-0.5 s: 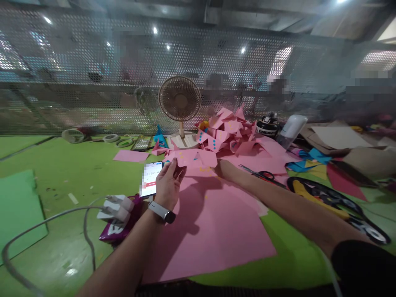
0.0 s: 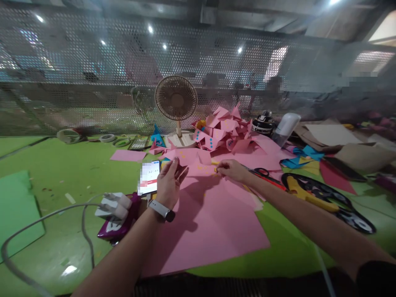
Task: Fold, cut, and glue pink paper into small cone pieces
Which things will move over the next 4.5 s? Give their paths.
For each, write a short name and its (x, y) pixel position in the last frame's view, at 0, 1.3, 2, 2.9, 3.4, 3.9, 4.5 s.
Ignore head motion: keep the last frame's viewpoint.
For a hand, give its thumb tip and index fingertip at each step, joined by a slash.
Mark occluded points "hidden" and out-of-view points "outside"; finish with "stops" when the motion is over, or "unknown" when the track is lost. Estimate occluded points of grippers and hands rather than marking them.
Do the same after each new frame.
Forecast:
folded pink paper piece: (181, 164) (182, 169) (191, 172) (194, 169) stops
left hand: (179, 161)/(176, 162) (181, 163)/(180, 165) (191, 169)/(186, 170) (193, 172)/(187, 174) (199, 174)/(186, 178) (200, 174)/(186, 177) (203, 175)/(188, 173)
right hand: (218, 170)/(217, 172) (218, 174)/(216, 177) (201, 168)/(200, 170) (203, 169)/(201, 169) (203, 172)/(201, 172) (203, 173)/(201, 172) (205, 172)/(204, 170)

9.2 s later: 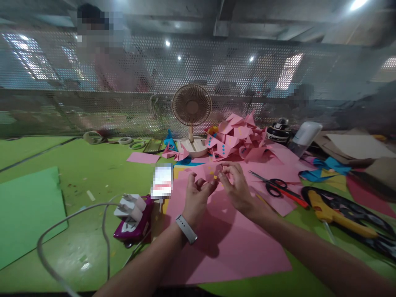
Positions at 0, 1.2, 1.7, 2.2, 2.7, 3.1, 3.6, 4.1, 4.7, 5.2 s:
left hand: (215, 181)/(201, 174) (217, 181)/(201, 175) (217, 182)/(201, 174) (212, 179)/(201, 172) (218, 181)/(203, 168) (212, 176)/(217, 183) (217, 179)/(219, 184) (219, 183)/(216, 190) (211, 177)/(213, 183) (212, 177)/(210, 188)
right hand: (222, 174)/(221, 176) (219, 177)/(220, 178) (221, 175)/(222, 173) (218, 181)/(216, 178) (223, 167)/(221, 172) (224, 166)/(224, 173) (223, 167)/(224, 175) (221, 168)/(225, 176) (215, 177)/(219, 173) (218, 171)/(220, 174)

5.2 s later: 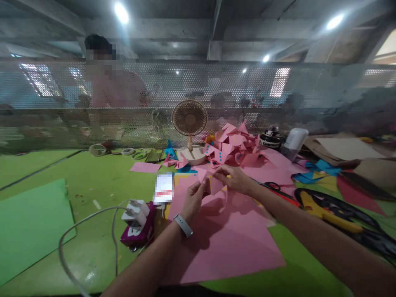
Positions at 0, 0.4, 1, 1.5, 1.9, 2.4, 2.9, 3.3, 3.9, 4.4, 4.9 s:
folded pink paper piece: (210, 181) (207, 181) (206, 182) (205, 181) (208, 183) (208, 180) (206, 178) (205, 181) (199, 181) (206, 177) (195, 175)
left hand: (210, 182)/(208, 191) (207, 182)/(209, 181) (203, 179)/(206, 183) (207, 181)/(208, 189) (207, 180)/(207, 192) (206, 180)/(205, 189) (206, 181)/(208, 183) (208, 181)/(210, 185) (200, 176)/(201, 186) (212, 184)/(211, 178) (203, 177)/(205, 178)
right hand: (215, 176)/(217, 179) (213, 179)/(216, 185) (212, 180)/(213, 179) (210, 184)/(211, 181) (218, 180)/(212, 175) (220, 181)/(222, 180) (210, 185)/(213, 181) (213, 187)/(210, 187) (226, 176)/(223, 179) (220, 180)/(219, 184) (236, 176)/(233, 177)

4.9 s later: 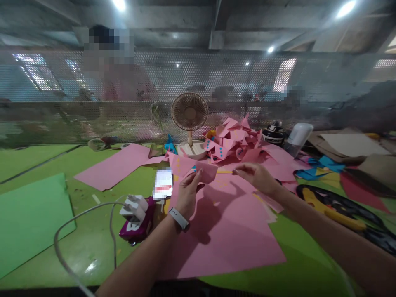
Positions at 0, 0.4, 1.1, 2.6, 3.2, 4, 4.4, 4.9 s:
yellow hot glue gun: (321, 208) (321, 208) hidden (348, 179) (246, 170) (245, 174) stops
folded pink paper piece: (195, 171) (189, 169) (186, 167) (197, 172) (203, 173) (208, 176) stops
left hand: (203, 173)/(204, 174) (198, 171)/(199, 171) (199, 171)/(198, 171) (207, 175)/(206, 176) (210, 178)/(209, 174) (214, 180)/(213, 175) stops
right hand: (236, 172)/(234, 172) (291, 190)/(286, 189) (283, 186)/(278, 187) (334, 191)/(322, 194) (239, 190)/(235, 186) (239, 192)/(237, 193) (238, 192)/(236, 193) unknown

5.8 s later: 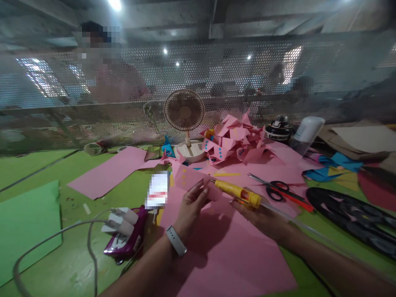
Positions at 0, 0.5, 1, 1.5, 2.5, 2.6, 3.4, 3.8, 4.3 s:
yellow hot glue gun: (248, 189) (258, 184) (269, 179) (362, 202) (339, 217) stops
folded pink paper piece: (200, 182) (200, 182) (193, 181) (187, 178) (176, 177) stops
left hand: (209, 190)/(209, 181) (210, 190)/(209, 182) (202, 185)/(197, 176) (199, 183)/(196, 173) (186, 177)/(183, 172) stops

